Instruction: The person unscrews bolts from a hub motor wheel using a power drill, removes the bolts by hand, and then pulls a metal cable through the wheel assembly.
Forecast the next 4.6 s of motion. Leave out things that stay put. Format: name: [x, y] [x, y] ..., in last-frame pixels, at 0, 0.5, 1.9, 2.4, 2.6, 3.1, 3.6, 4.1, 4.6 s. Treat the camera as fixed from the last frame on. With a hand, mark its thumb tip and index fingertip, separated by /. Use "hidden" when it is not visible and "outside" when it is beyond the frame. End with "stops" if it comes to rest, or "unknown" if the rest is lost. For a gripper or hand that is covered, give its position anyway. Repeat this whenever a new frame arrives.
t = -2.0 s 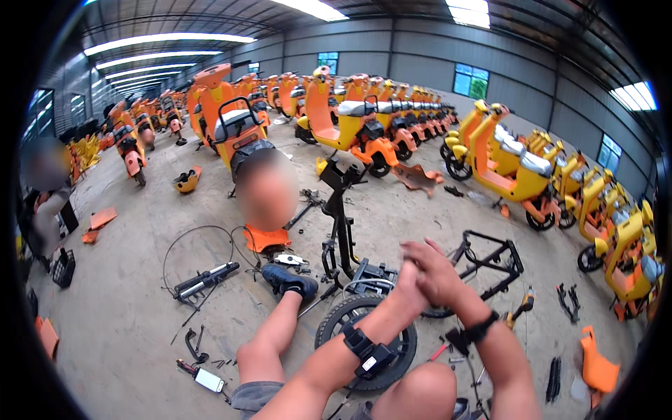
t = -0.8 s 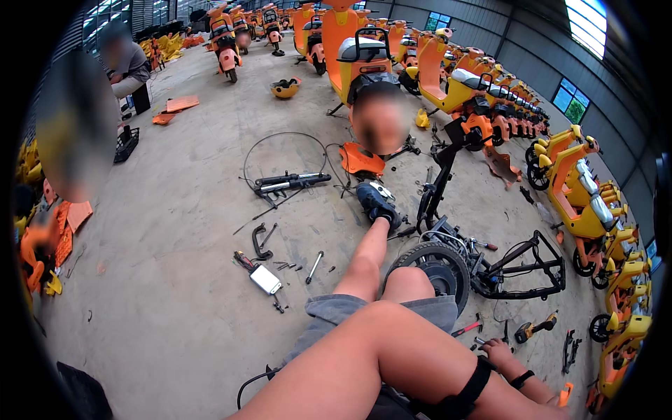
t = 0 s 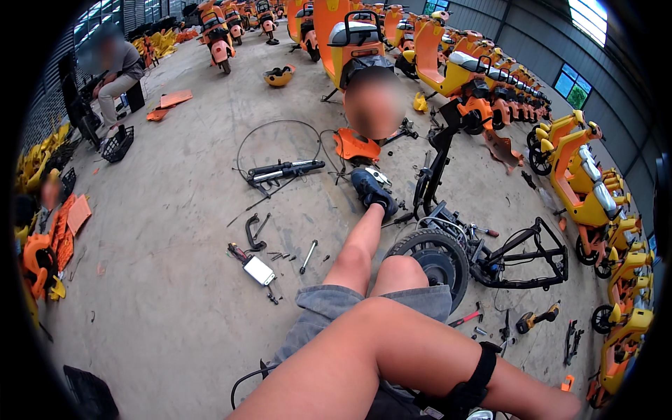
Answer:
left hand: outside outside outside [423, 390]/[430, 384] [393, 350]/[397, 342] [377, 334]/[383, 324] [359, 337]/[370, 327] [344, 344]/[360, 339] [363, 298]/[368, 295]
right hand: [460, 362]/[460, 355] [446, 378]/[446, 374] [482, 354]/[480, 350] [403, 291]/[394, 270] [223, 386]/[213, 351] [215, 353]/[210, 324] [266, 368]/[250, 336] [300, 410]/[281, 382] outside/[284, 415]

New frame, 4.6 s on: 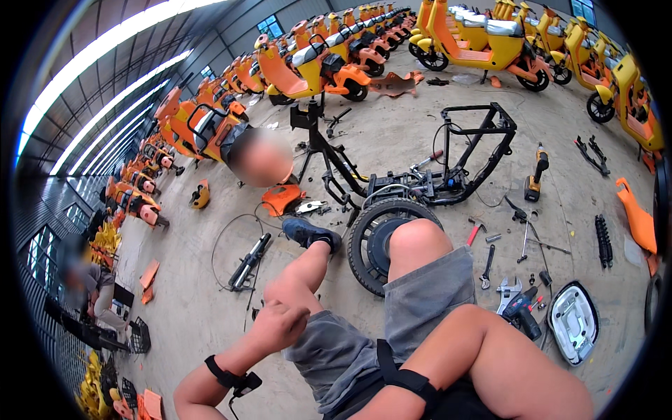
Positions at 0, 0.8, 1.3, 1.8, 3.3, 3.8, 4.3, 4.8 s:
black hub motor wheel with tire: [393, 246] [393, 246] [405, 247] [405, 232] [371, 265] [354, 256] [341, 270] [343, 266]
silver metal motor cable: [384, 190] [384, 190] [384, 190] [384, 190] [384, 190] [384, 190] [373, 221] [425, 240]
left hand: [305, 319]/[306, 315] [362, 214]/[356, 219] [381, 227]/[371, 221] [391, 232]/[384, 210] [328, 260]/[326, 239] [337, 207]/[333, 207] [317, 242]/[314, 232] [323, 229]/[323, 221]
right hand: outside [388, 307]/[379, 299] [408, 275]/[388, 264] [421, 216]/[422, 207] [355, 244]/[367, 241] [337, 238]/[343, 245] [372, 263]/[378, 266] [399, 286]/[404, 280]

